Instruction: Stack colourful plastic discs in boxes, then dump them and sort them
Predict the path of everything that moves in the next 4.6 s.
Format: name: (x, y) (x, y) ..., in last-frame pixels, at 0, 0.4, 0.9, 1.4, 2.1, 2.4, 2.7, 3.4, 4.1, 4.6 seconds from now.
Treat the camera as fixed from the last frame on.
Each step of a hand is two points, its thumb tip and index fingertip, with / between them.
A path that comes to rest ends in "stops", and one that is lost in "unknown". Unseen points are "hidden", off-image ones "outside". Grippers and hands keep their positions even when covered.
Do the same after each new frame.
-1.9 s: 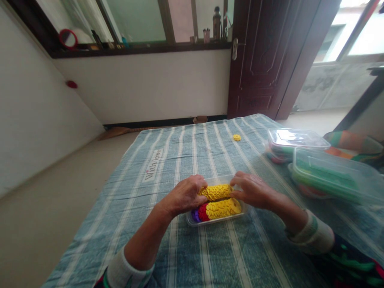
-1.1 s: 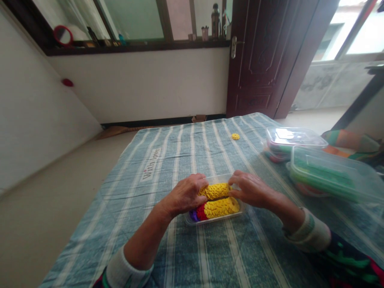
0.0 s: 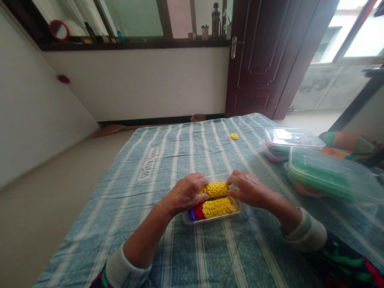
long stack of yellow plastic discs: (212, 190) (207, 192) (208, 193) (209, 193) (208, 192) (207, 190) (206, 191) (206, 194) (194, 197) (195, 197)
left hand: (205, 197)/(208, 193) (201, 186)/(203, 177) (192, 202)/(203, 179) (193, 204)/(203, 183) (189, 200)/(197, 185) (189, 198)/(196, 186) (189, 198)/(196, 185) (189, 182)/(192, 181) (185, 177)/(187, 175) (186, 178)/(188, 175)
right hand: (229, 192)/(227, 189) (229, 192)/(227, 188) (225, 187)/(226, 187) (226, 188)/(226, 187) (226, 188)/(226, 187) (225, 188)/(224, 185) (225, 188)/(224, 185) (220, 186)/(218, 183) (190, 202)/(191, 198) (190, 197)/(189, 196)

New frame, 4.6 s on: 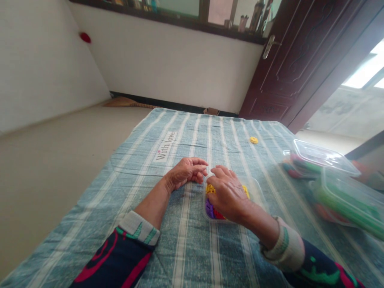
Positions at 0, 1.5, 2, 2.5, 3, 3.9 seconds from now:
long stack of yellow plastic discs: (212, 190) (225, 188) stops
single yellow plastic disc: (254, 140) (254, 140) (254, 140) (254, 140) (247, 136) (249, 140)
left hand: (208, 169)/(208, 166) (208, 164)/(207, 162) (216, 162)/(213, 161) stops
right hand: (209, 189)/(207, 188) (255, 161)/(253, 164) (251, 163)/(247, 166) (254, 144)/(252, 141) (246, 137)/(247, 136) (249, 137)/(252, 137)

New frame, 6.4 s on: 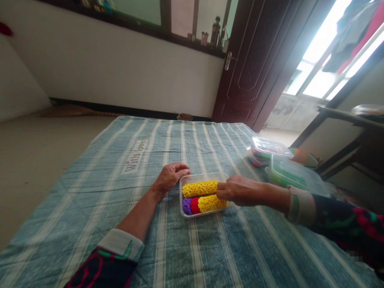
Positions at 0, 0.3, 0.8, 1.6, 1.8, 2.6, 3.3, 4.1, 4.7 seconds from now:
left hand: (190, 172)/(190, 170) (191, 171)/(189, 170) (191, 171)/(190, 170) (191, 171)/(189, 169) (191, 171)/(189, 169) (191, 171)/(190, 169) (191, 170)/(189, 169) (193, 175)/(192, 177) (196, 177)/(194, 184)
right hand: (225, 195)/(223, 199) (225, 195)/(224, 200) (224, 196)/(221, 200) (227, 203)/(225, 203) (225, 205)/(225, 203) (224, 203)/(224, 202) (222, 201)/(223, 200) (229, 181)/(227, 176) (231, 183)/(225, 181)

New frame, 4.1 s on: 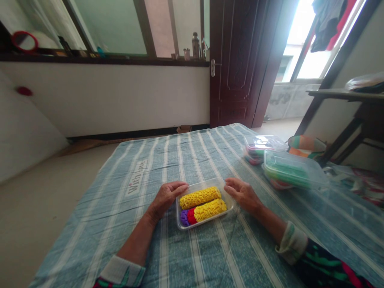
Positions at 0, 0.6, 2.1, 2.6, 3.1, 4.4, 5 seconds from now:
right hand: (225, 186)/(224, 181) (226, 188)/(222, 187) (223, 185)/(221, 188) (222, 185)/(221, 188) (223, 184)/(221, 188) (224, 185)/(223, 190) (238, 181)/(237, 185)

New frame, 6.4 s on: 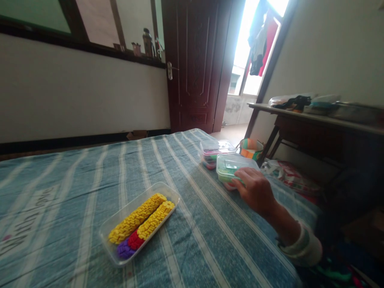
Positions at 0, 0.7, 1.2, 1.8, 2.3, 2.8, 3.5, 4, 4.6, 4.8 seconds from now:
clear plastic lid: hidden hidden (284, 217) (239, 274) (170, 232) (145, 218) (146, 224) (150, 220) (154, 211) (154, 211)
right hand: (234, 179)/(235, 182) (268, 197)/(271, 198) (277, 214)/(271, 218) (288, 256)/(282, 267) (198, 193)/(198, 201) (171, 192)/(171, 198) (171, 191)/(171, 199) (175, 188)/(176, 195) (180, 184)/(180, 192) (180, 183)/(182, 194)

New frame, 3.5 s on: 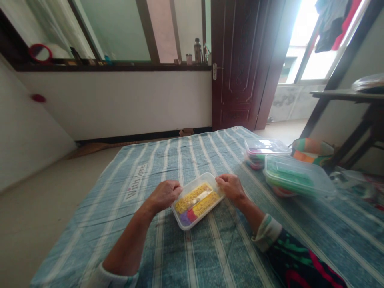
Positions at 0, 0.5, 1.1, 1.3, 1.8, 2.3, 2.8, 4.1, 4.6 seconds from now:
clear plastic lid: (197, 200) (200, 198) (203, 192) (203, 191) (203, 191) (203, 191) (203, 192) (205, 188) (274, 214)
left hand: (182, 189)/(180, 198) (187, 184)/(186, 191) (189, 181)/(188, 182) (189, 180)/(187, 182) (187, 180)/(187, 182) (188, 181)/(187, 185) (189, 182)/(188, 185) (184, 179)/(185, 181) (188, 177)/(189, 180)
right hand: (216, 178)/(216, 185) (220, 177)/(220, 183) (224, 173)/(224, 181) (225, 172)/(225, 183) (230, 180)/(229, 183) (229, 185)/(228, 184) (227, 182)/(226, 182) (230, 180)/(227, 182) (318, 227)/(339, 247)

